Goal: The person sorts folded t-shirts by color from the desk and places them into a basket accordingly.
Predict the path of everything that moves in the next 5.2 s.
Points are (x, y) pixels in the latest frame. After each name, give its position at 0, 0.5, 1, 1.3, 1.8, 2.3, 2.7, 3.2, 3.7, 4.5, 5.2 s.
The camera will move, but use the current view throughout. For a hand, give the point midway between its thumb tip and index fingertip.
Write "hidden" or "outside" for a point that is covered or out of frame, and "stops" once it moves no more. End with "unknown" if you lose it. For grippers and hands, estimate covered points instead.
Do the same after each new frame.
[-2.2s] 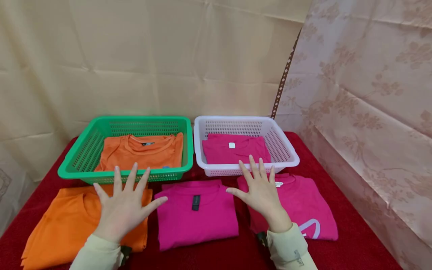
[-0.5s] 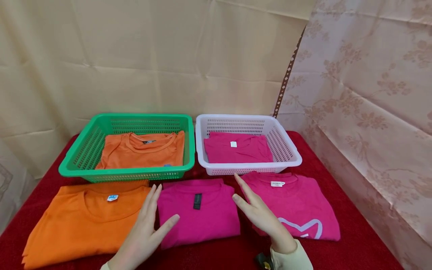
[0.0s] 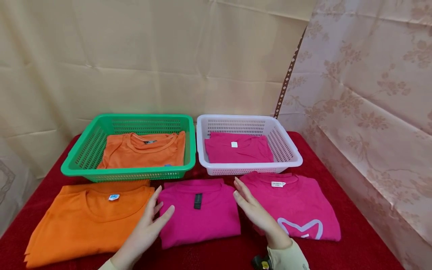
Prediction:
magenta t-shirt with black label: (200, 212) (200, 212) (200, 212) (200, 212) (200, 212) (200, 215) (200, 218) (200, 219) (201, 219) (207, 211) (228, 172)
left hand: (167, 195) (162, 195) (155, 193) (161, 197) (170, 208) (172, 213) (177, 217) (175, 215) (177, 213) (180, 205) (202, 167)
right hand: (235, 185) (240, 185) (238, 187) (235, 190) (228, 198) (224, 205) (224, 205) (224, 206) (224, 205) (236, 195) (259, 160)

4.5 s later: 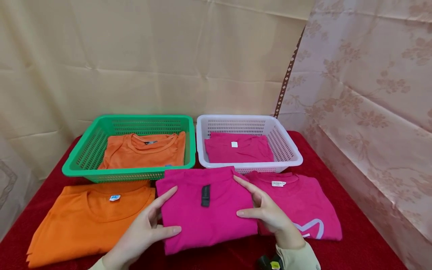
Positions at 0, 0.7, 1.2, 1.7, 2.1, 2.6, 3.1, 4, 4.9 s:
magenta t-shirt with black label: (207, 210) (227, 171) (238, 149) (242, 137) (239, 137) (239, 144) (237, 152) stops
left hand: (180, 205) (201, 166) (214, 140) (221, 133) (221, 133) (224, 140) (221, 149) (228, 147) (255, 200)
right hand: (236, 194) (259, 159) (268, 134) (271, 123) (265, 123) (263, 134) (260, 144) (269, 141) (293, 181)

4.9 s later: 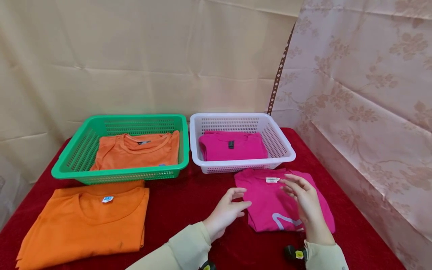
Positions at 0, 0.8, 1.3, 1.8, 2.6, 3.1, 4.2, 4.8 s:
left hand: (249, 197) (257, 208) (257, 204) (261, 212) (260, 211) (260, 209) (264, 209) (267, 206)
right hand: (287, 177) (320, 185) (321, 188) unknown

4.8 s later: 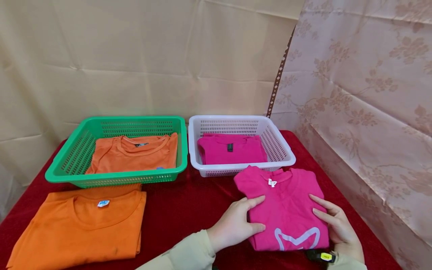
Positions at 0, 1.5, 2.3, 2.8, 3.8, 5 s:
pink t-shirt with star print: (285, 209) (260, 164) (247, 141) (240, 133) (236, 141) (235, 149)
left hand: (266, 211) (232, 162) (218, 138) (215, 130) (214, 141) (213, 151)
right hand: (312, 202) (296, 159) (275, 132) (268, 121) (257, 134) (257, 144)

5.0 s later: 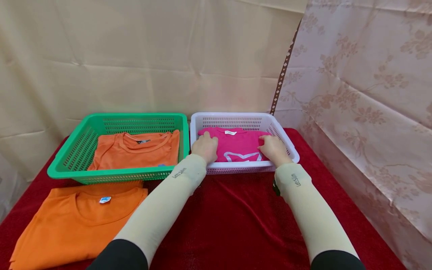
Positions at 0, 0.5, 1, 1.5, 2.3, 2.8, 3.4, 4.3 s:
left hand: (215, 148) (215, 147) (219, 140) (212, 146) (181, 167) (157, 178) (112, 194) (58, 206)
right hand: (260, 142) (262, 142) (266, 131) (251, 134) (216, 163) (201, 176) (180, 192) (152, 201)

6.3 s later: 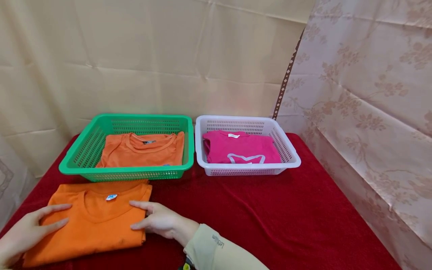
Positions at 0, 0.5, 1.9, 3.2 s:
orange t-shirt with white and blue label: (90, 223) (88, 221) (106, 174) (132, 135)
left hand: (71, 211) (70, 201) (71, 167) (103, 130)
right hand: (130, 215) (137, 217) (154, 164) (168, 136)

